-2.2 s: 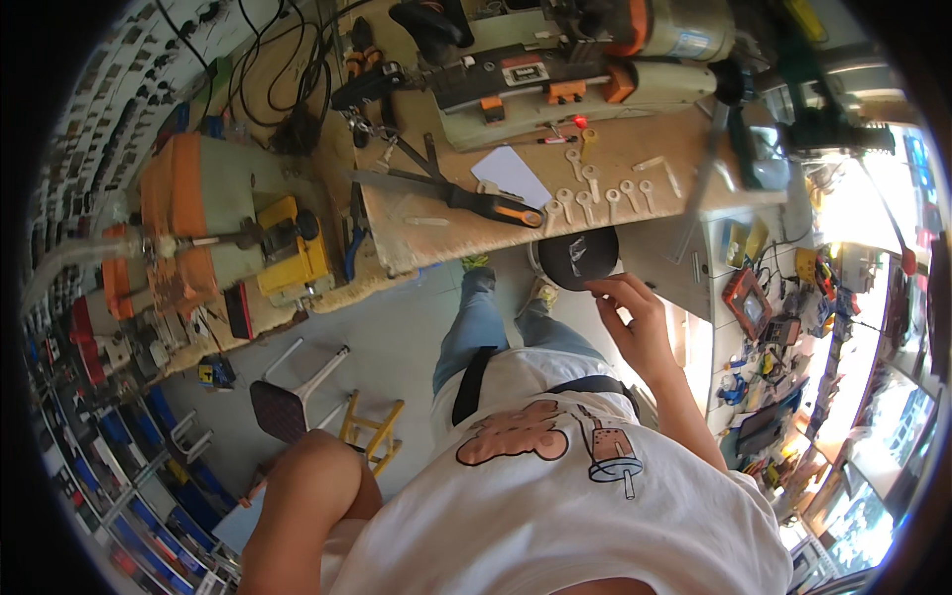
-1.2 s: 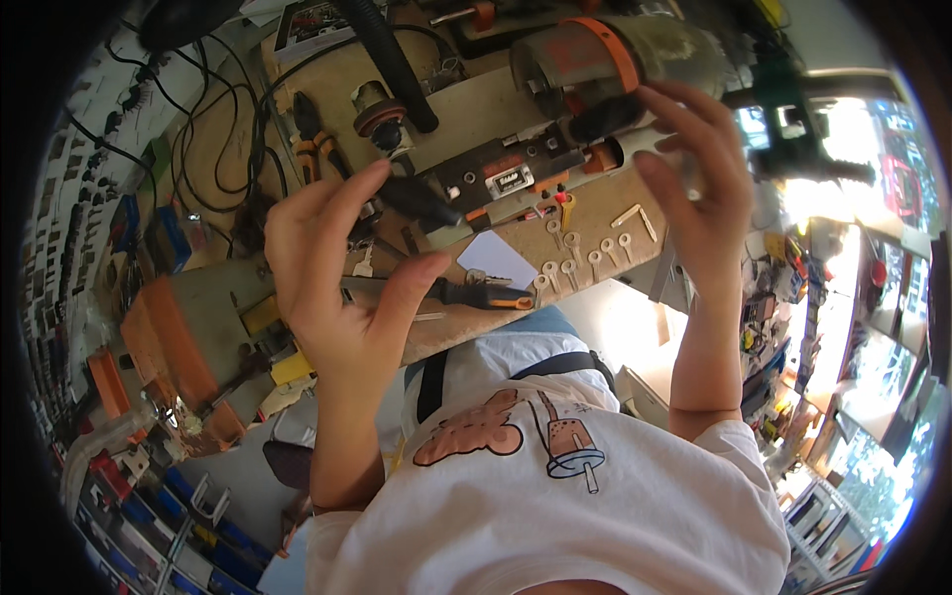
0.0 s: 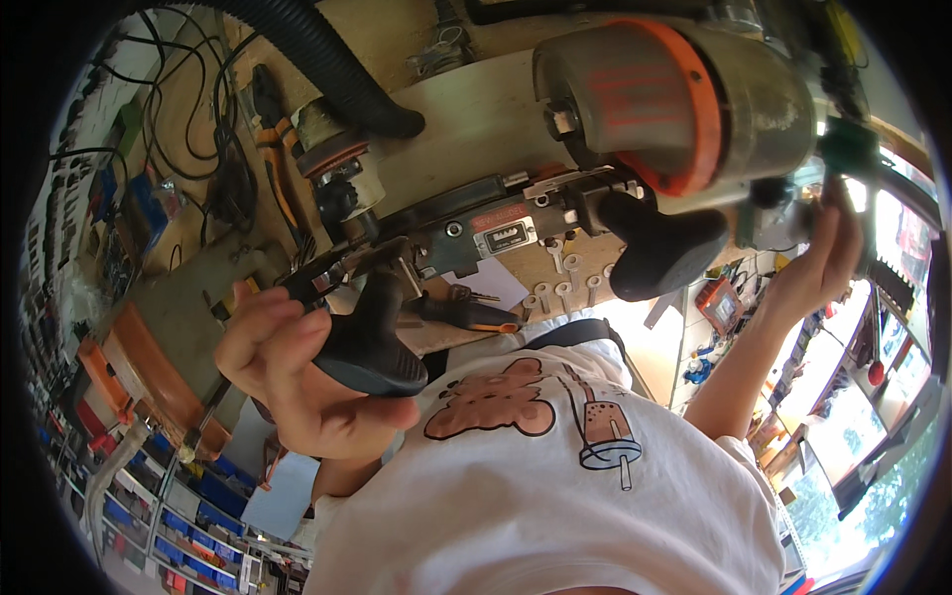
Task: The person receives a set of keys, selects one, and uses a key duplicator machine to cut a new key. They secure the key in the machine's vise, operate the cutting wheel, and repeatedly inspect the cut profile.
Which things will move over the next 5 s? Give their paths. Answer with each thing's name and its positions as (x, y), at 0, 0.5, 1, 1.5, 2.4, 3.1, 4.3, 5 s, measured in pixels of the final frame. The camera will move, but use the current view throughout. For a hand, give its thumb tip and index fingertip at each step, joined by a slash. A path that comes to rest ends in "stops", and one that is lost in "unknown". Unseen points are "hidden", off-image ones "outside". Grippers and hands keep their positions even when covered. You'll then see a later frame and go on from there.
black clamp wing knob: (663, 250) (651, 250) (653, 244) (678, 260) (670, 261) (661, 265) (674, 270) (677, 257)
left hand: (426, 428)/(296, 300) (459, 418)/(296, 291) (454, 423)/(287, 282) (427, 428)/(274, 288) (392, 420)/(259, 280) (471, 427)/(316, 293) (408, 447)/(281, 295) (456, 427)/(311, 292)
right hand: (833, 209)/(835, 186) (801, 182)/(780, 158) (809, 201)/(792, 163) (801, 188)/(783, 150) (801, 174)/(774, 149) (776, 252)/(766, 230) (548, 256)/(556, 258) (712, 269)/(706, 258)

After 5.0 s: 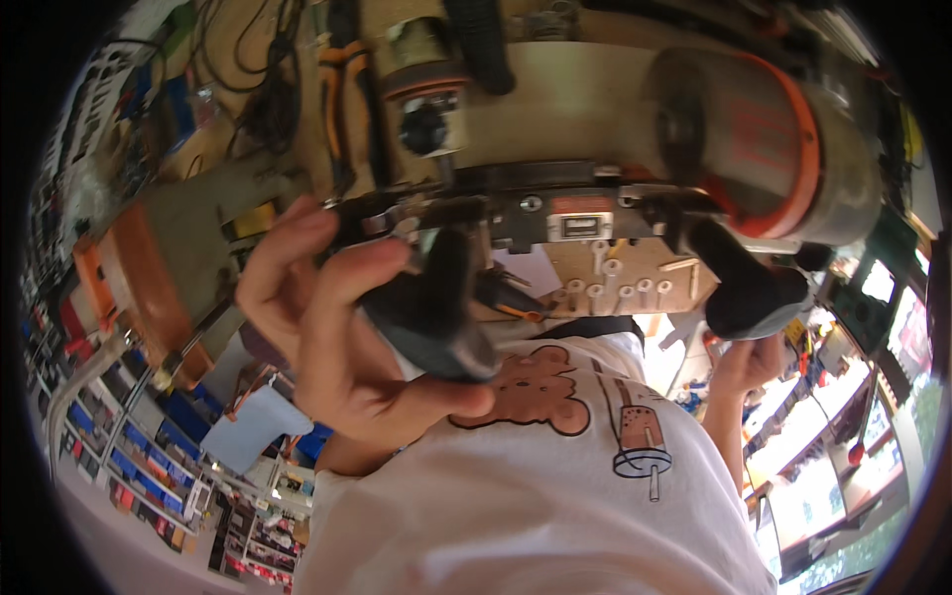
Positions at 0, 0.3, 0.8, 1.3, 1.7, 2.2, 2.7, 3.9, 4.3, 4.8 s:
key duplicator carriage with two clamps: (579, 226) (593, 222) (559, 220) (557, 217) (550, 220) (549, 221) (545, 223) (530, 224) (528, 218) (557, 220)
car key with black fob: (364, 219) (368, 214) (344, 220) (348, 218) (344, 222) (341, 224) (335, 225) (319, 225) (312, 222) (331, 218)
black clamp wing knob: (751, 295) (739, 303) (748, 282) (745, 275) (739, 280) (735, 282) (731, 285) (723, 280) (719, 276) (715, 301)
thin silver key blade: (653, 189) (655, 188) hidden hidden hidden hidden hidden hidden hidden (617, 182)
left hand: (494, 424)/(350, 238) (441, 433)/(326, 239) (507, 441)/(369, 238) (505, 435)/(370, 242) (505, 444)/(366, 244) (501, 446)/(371, 239) (500, 443)/(355, 238) (477, 438)/(339, 237) (448, 434)/(320, 235) (408, 436)/(276, 232)
right hand: (741, 306)/(737, 293) (835, 281)/(842, 260) (834, 262)/(827, 228) (835, 253)/(822, 221) (843, 238)/(828, 213) (845, 247)/(819, 220) (843, 245)/(821, 218) (838, 257)/(819, 220) (848, 234)/(827, 215) (828, 236)/(813, 217)

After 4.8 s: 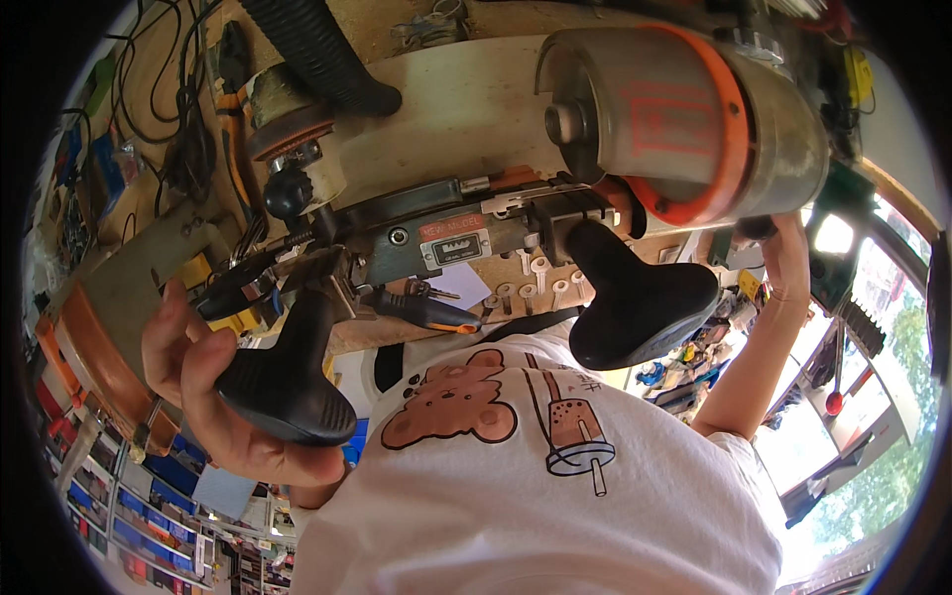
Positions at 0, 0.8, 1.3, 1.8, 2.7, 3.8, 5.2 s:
key duplicator carriage with two clamps: (455, 248) (453, 250) (431, 264) (455, 271) (490, 255) (427, 267) (476, 244)
car key with black fob: (234, 292) (231, 292) (215, 308) (230, 329) (267, 304) (228, 294) (248, 280)
black clamp wing knob: (640, 309) (634, 312) (633, 317) (641, 326) (654, 295) (639, 310) (655, 313)
thin silver key blade: (516, 196) (513, 199) (496, 210) (520, 220) (553, 203) hidden (537, 198)
left hand: (344, 485)/(193, 310) (307, 489)/(178, 313) (307, 464)/(209, 323) (346, 491)/(207, 328) (355, 475)/(205, 305) (434, 462)/(193, 310) (360, 494)/(199, 349)
right hand: (776, 202)/(758, 183) (797, 192)/(766, 172) (785, 196)/(768, 173) (767, 233)/(789, 213) (770, 203)/(770, 176) (793, 214)/(770, 184) (784, 212)/(756, 182)

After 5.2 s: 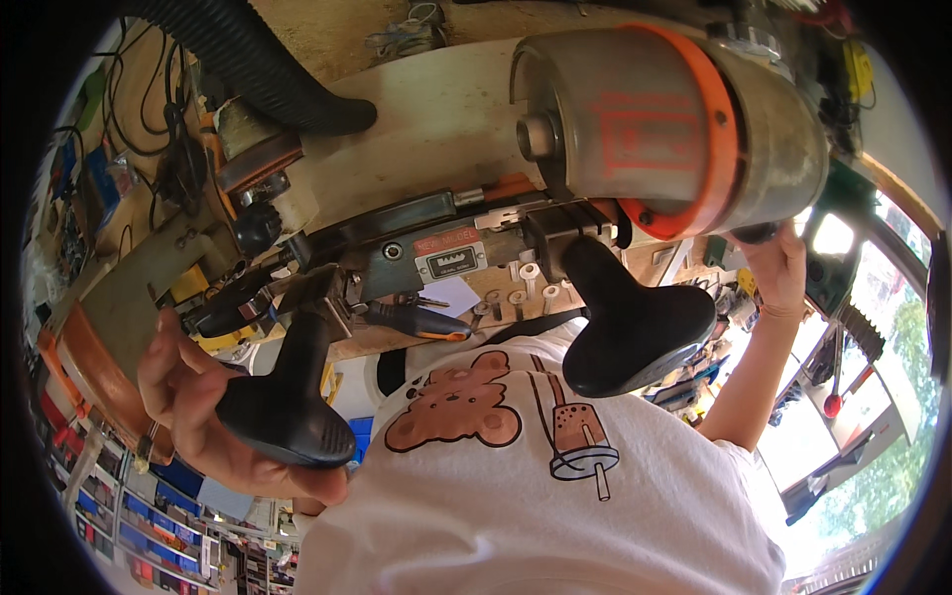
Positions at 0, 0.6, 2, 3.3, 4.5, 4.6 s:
key duplicator carriage with two clamps: (451, 262) (447, 263) (401, 279) (423, 349) (443, 300) (443, 300)
car key with black fob: (231, 305) (225, 304) (212, 315) (276, 361) (268, 373) (268, 373)
black clamp wing knob: (635, 332) (613, 334) (606, 328) (555, 343) (532, 380) (532, 380)
thin silver key blade: (513, 213) (506, 212) hidden (542, 322) (567, 422) (614, 370)
left hand: (344, 504)/(188, 373) (287, 490)/(179, 362) (306, 458)/(199, 346) (400, 434)/(372, 420) (555, 427)/(552, 415) (573, 395)/(573, 377)
right hand: (783, 214)/(754, 182) (783, 196)/(750, 179) (776, 201)/(757, 187) (593, 367)/(582, 316) (593, 433)/(589, 423) (632, 363)/(627, 347)

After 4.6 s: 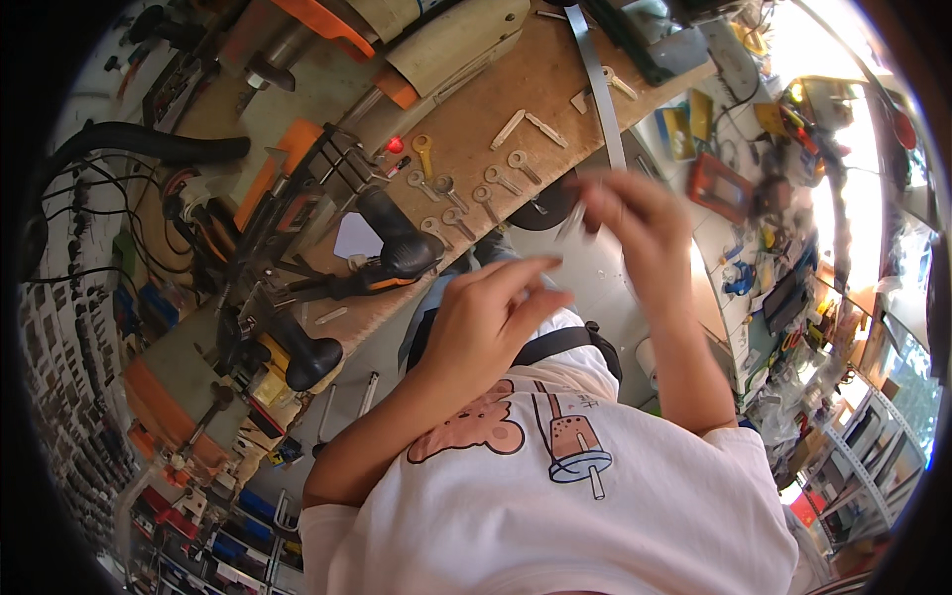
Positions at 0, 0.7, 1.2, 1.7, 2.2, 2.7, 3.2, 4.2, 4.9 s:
black clamp wing knob: (405, 245) (405, 245) (405, 245) (420, 234) (413, 236) stops
thin silver key blade: (571, 222) (550, 129) stops
thin silver key blade: (507, 128) (508, 132) (442, 138) (347, 156) (351, 149) (348, 150) (337, 157) (347, 153) (349, 150)
left hand: (551, 284)/(542, 263) (508, 138)/(494, 138) (382, 330)/(379, 301) (322, 191)/(328, 157) (321, 188)/(329, 157) (311, 192)/(323, 160) (307, 195)/(319, 157) (316, 191)/(322, 162) (317, 191)/(326, 160)
right hand: (582, 200)/(571, 188) (606, 206)/(605, 185) (517, 331)/(495, 259) (433, 276)/(442, 203) (431, 243)/(421, 187) (399, 167)/(395, 146) (366, 151)/(375, 139) (367, 141)/(364, 127) (386, 161)/(391, 113)

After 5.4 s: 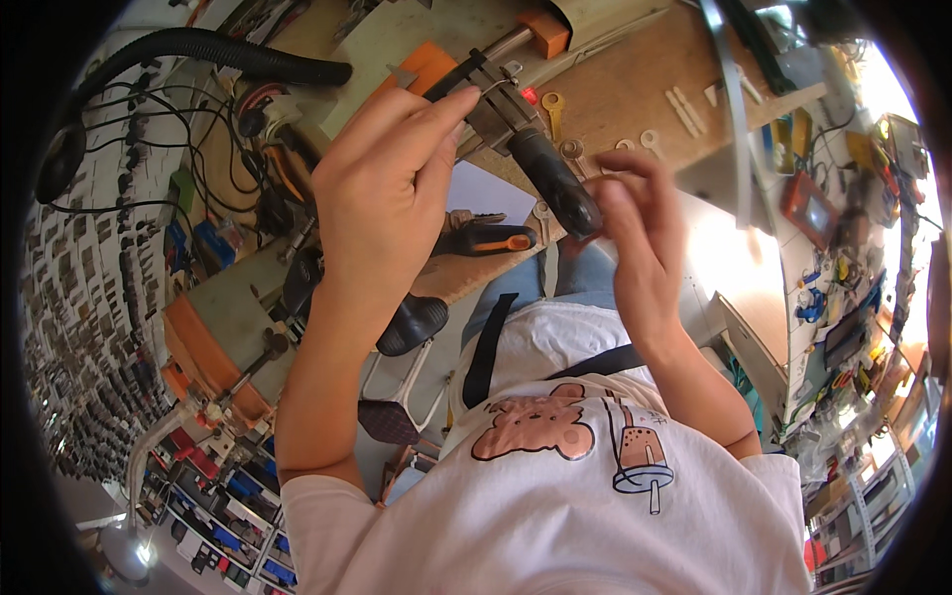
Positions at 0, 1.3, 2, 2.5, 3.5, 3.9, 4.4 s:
key duplicator carriage with two clamps: hidden hidden hidden hidden (408, 160) (381, 156) (368, 161)
car key with black fob: (302, 280) hidden hidden hidden (306, 280) (286, 253) (286, 247)
black clamp wing knob: (570, 201) (548, 205) (529, 215) (537, 221) (567, 181) (520, 90) (507, 53)
thin silver key blade: (498, 85) (487, 82) (517, 118) (502, 112) (465, 101) hidden hidden
left hand: (447, 125)/(464, 93) (414, 135)/(440, 85) (506, 65)/(510, 47) (487, 68)/(507, 32) (335, 280)/(292, 239) (306, 259)/(280, 222) (300, 253)/(277, 221)
right hand: (601, 201)/(590, 163) (509, 215)/(539, 127) (484, 249)/(532, 137) (491, 252)/(532, 138) (545, 224)/(555, 110) (512, 110)/(521, 44) (514, 49)/(524, 11)

